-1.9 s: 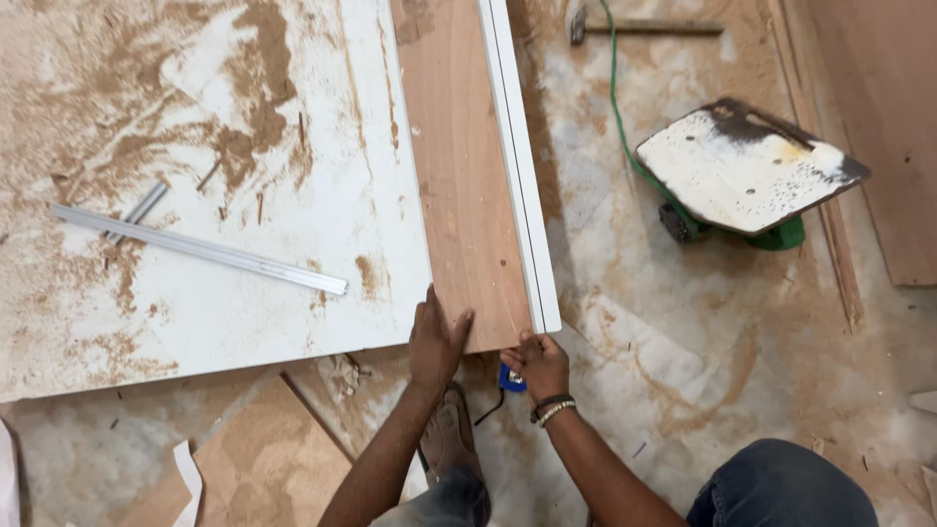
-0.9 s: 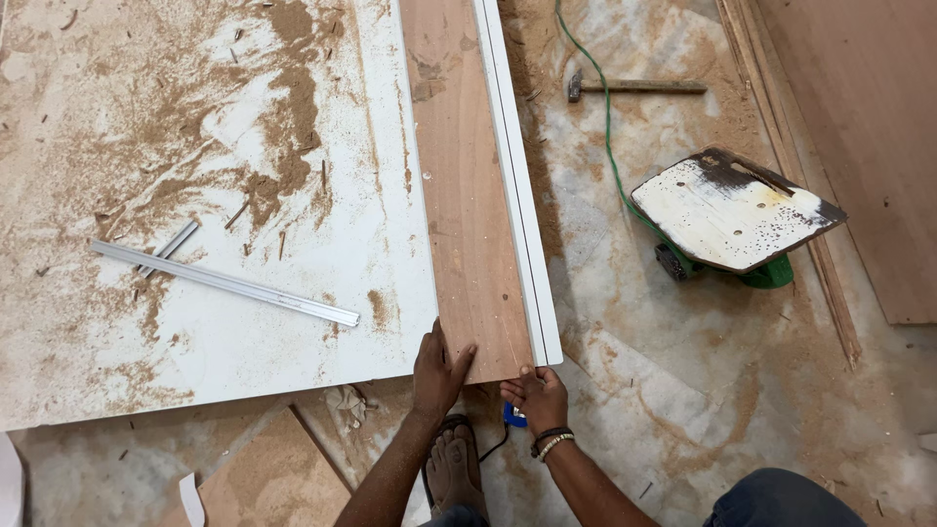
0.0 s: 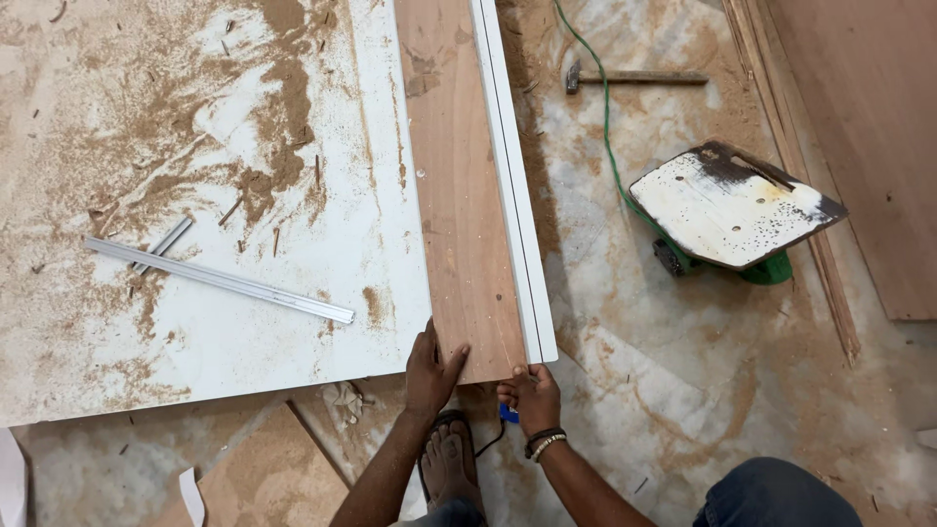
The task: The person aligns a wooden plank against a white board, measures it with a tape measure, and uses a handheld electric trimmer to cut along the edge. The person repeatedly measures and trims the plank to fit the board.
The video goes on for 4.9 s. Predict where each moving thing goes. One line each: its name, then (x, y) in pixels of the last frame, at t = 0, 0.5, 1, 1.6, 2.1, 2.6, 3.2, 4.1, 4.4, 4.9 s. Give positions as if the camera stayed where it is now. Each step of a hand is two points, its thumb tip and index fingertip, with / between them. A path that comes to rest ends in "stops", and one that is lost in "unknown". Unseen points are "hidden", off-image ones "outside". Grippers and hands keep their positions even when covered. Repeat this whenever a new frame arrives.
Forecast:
long wooden plank: (458, 187) (467, 248) (472, 255) (459, 172) (460, 163) (458, 165) (468, 263) (471, 256) (450, 21) (450, 21)
blue tape measure: (508, 413) (508, 413) (508, 413) (508, 413) (508, 413) (508, 413) (508, 413) (540, 416) (893, 493) outside
left hand: (466, 346)/(435, 312) (466, 346)/(433, 312) (467, 341)/(437, 309) (466, 343)/(436, 310) (466, 342)/(437, 308) (465, 344)/(435, 310) (465, 346)/(437, 314) (467, 355)/(433, 324) (395, 392)/(388, 384) outside
right hand: (517, 366)/(517, 371) (520, 365)/(517, 371) (522, 365)/(519, 372) (521, 364)/(515, 370) (521, 361)/(517, 370) (521, 363)/(516, 372) (522, 372)/(517, 376) (533, 434)/(540, 422) (892, 430)/(846, 454) outside

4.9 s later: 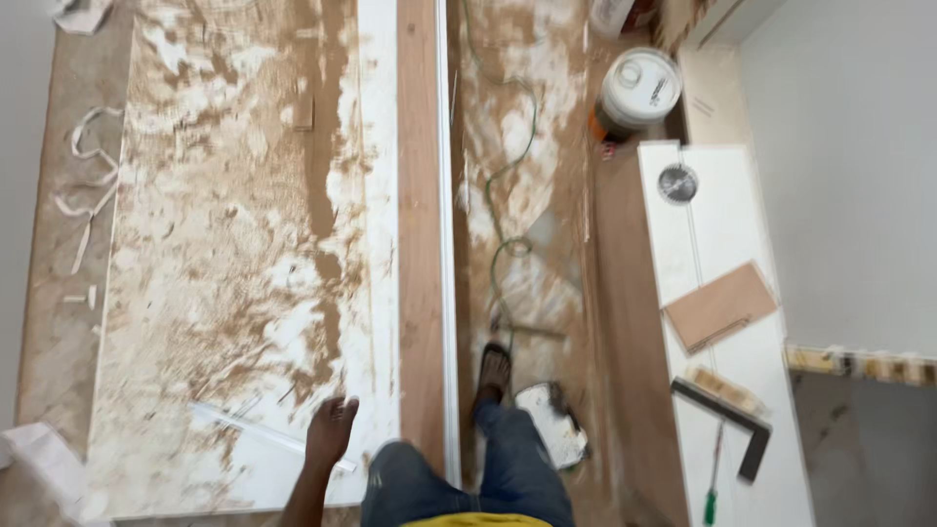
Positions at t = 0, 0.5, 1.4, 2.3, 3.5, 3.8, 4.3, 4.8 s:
long wooden plank: (420, 234) (420, 234) (420, 234) outside outside outside outside (422, 212)
blue tape measure: (522, 431) (499, 155) outside outside outside outside outside outside
left hand: (358, 397)/(343, 394) (467, 158)/(488, 162) outside outside outside outside outside outside
right hand: (607, 468)/(611, 446) (514, 190)/(518, 149) outside outside outside outside outside outside

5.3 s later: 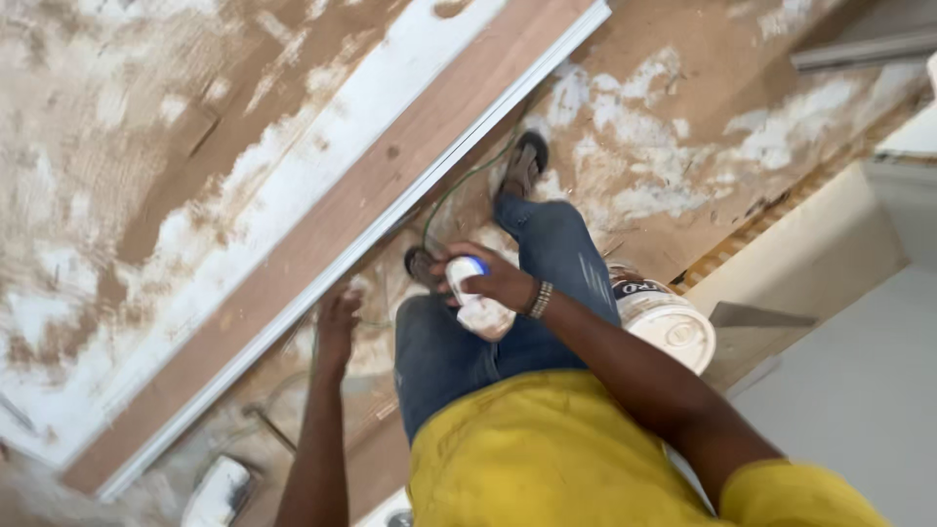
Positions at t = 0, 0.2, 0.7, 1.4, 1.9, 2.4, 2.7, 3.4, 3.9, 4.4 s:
blue tape measure: (467, 275) (363, 389) (372, 465) outside outside outside outside outside outside outside
left hand: (351, 300)/(352, 292) (279, 477)/(279, 456) (402, 499)/(402, 483) outside outside outside outside outside outside outside
right hand: (464, 287)/(448, 256) (371, 423)/(337, 388) (386, 482)/(346, 460) outside outside outside outside outside outside (49, 493)/(51, 484)

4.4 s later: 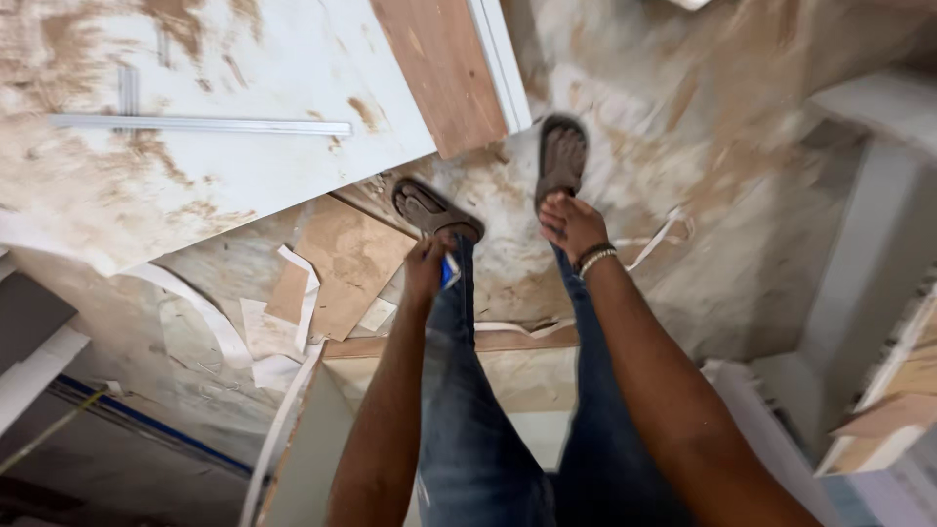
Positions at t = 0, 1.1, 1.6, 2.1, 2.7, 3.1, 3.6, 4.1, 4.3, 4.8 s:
long wooden plank: (442, 70) (448, 100) (440, 102) (439, 104) (425, 76) (425, 76) (425, 76) (425, 58) (428, 67) (408, 23)
blue tape measure: (448, 271) (442, 193) (439, 194) (444, 191) (407, 179) (379, 139) (379, 154) stops
left hand: (440, 239)/(451, 242) (434, 159)/(440, 160) (431, 161)/(435, 161) (436, 157)/(441, 158) (420, 153)/(404, 150) (393, 123)/(380, 113) (396, 154)/(368, 136) (435, 169)/(415, 156) (441, 145)/(427, 142) (424, 129)/(420, 148)
right hand: (561, 196)/(552, 201) (498, 140)/(493, 143) (492, 141)/(489, 145) (496, 142)/(493, 146) (487, 137)/(504, 139) (487, 135)/(496, 133) (491, 143)/(499, 137) (495, 149)/(505, 145) (501, 161)/(505, 154) (494, 156)/(500, 133)

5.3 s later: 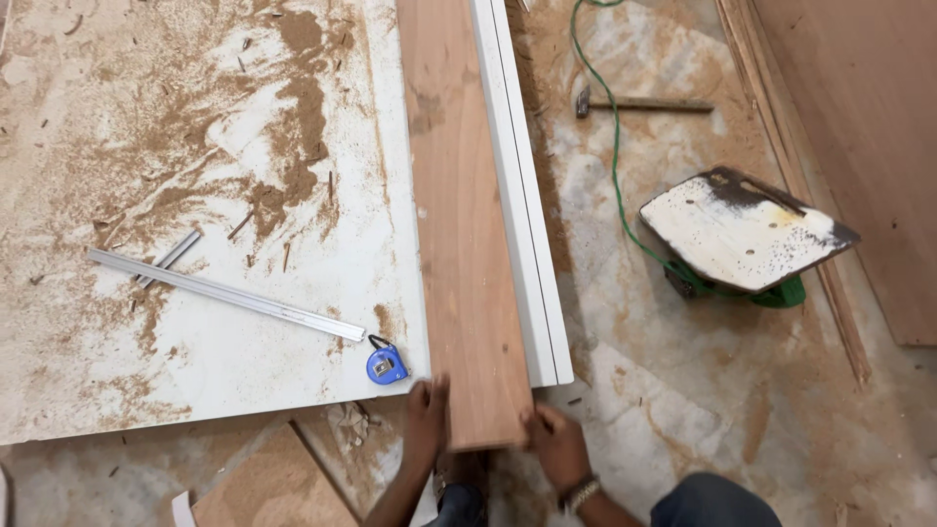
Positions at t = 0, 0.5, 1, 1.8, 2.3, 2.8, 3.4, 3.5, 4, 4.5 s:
long wooden plank: (463, 212) (461, 213) (465, 220) (476, 287) (478, 275) (473, 201) stops
left hand: (442, 376)/(433, 407) (458, 372)/(448, 360) (458, 358)/(450, 346) (464, 350)/(451, 340) (467, 351)/(451, 338) (466, 354)/(449, 346) (467, 320)/(448, 329) (465, 322)/(447, 331) (455, 322)/(447, 336) (447, 322)/(446, 339)
right hand: (522, 410)/(518, 417) (525, 393)/(518, 390) (524, 395)/(515, 401) (521, 388)/(512, 397) (524, 386)/(515, 397) (524, 378)/(515, 400) (521, 379)/(513, 398) (521, 382)/(512, 396) (521, 386)/(511, 406) (518, 384)/(509, 398)

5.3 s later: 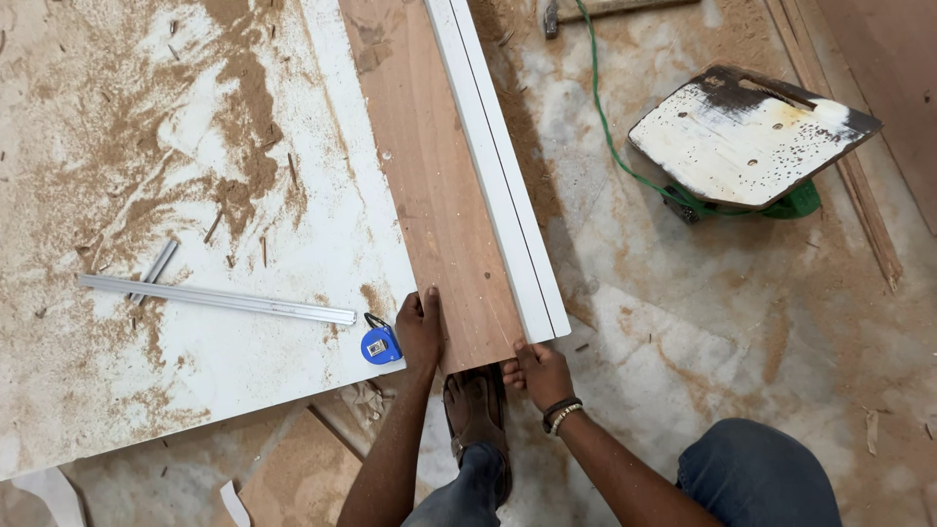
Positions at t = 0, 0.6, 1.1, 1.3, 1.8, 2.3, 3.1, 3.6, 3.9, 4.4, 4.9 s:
long wooden plank: (435, 179) (444, 220) (449, 252) (450, 252) (443, 207) (437, 187) (442, 205) (460, 258) (465, 261) (473, 293) (488, 317)
green electric saw with base plate: (748, 145) (748, 145) (748, 145) (748, 145) (748, 145) (748, 145) (748, 145) (719, 167) (711, 172) (569, 151) (575, 272)
left hand: (433, 291)/(433, 311) (434, 289)/(430, 305) (431, 290)/(432, 314) (432, 290)/(436, 309) (433, 290)/(432, 305) (433, 290)/(435, 308) (482, 324)/(419, 264) (493, 344)/(446, 242) (493, 338)/(449, 239) (491, 340)/(445, 249) (487, 347)/(454, 266)
right hand: (518, 342)/(510, 356) (518, 343)/(512, 368) (521, 344)/(513, 360) (524, 343)/(516, 364) (523, 341)/(517, 371) (523, 341)/(514, 361) (669, 295)/(668, 305) (832, 194)/(788, 193) (832, 172)/(801, 161) (753, 320)/(693, 362) (656, 459)/(617, 462)

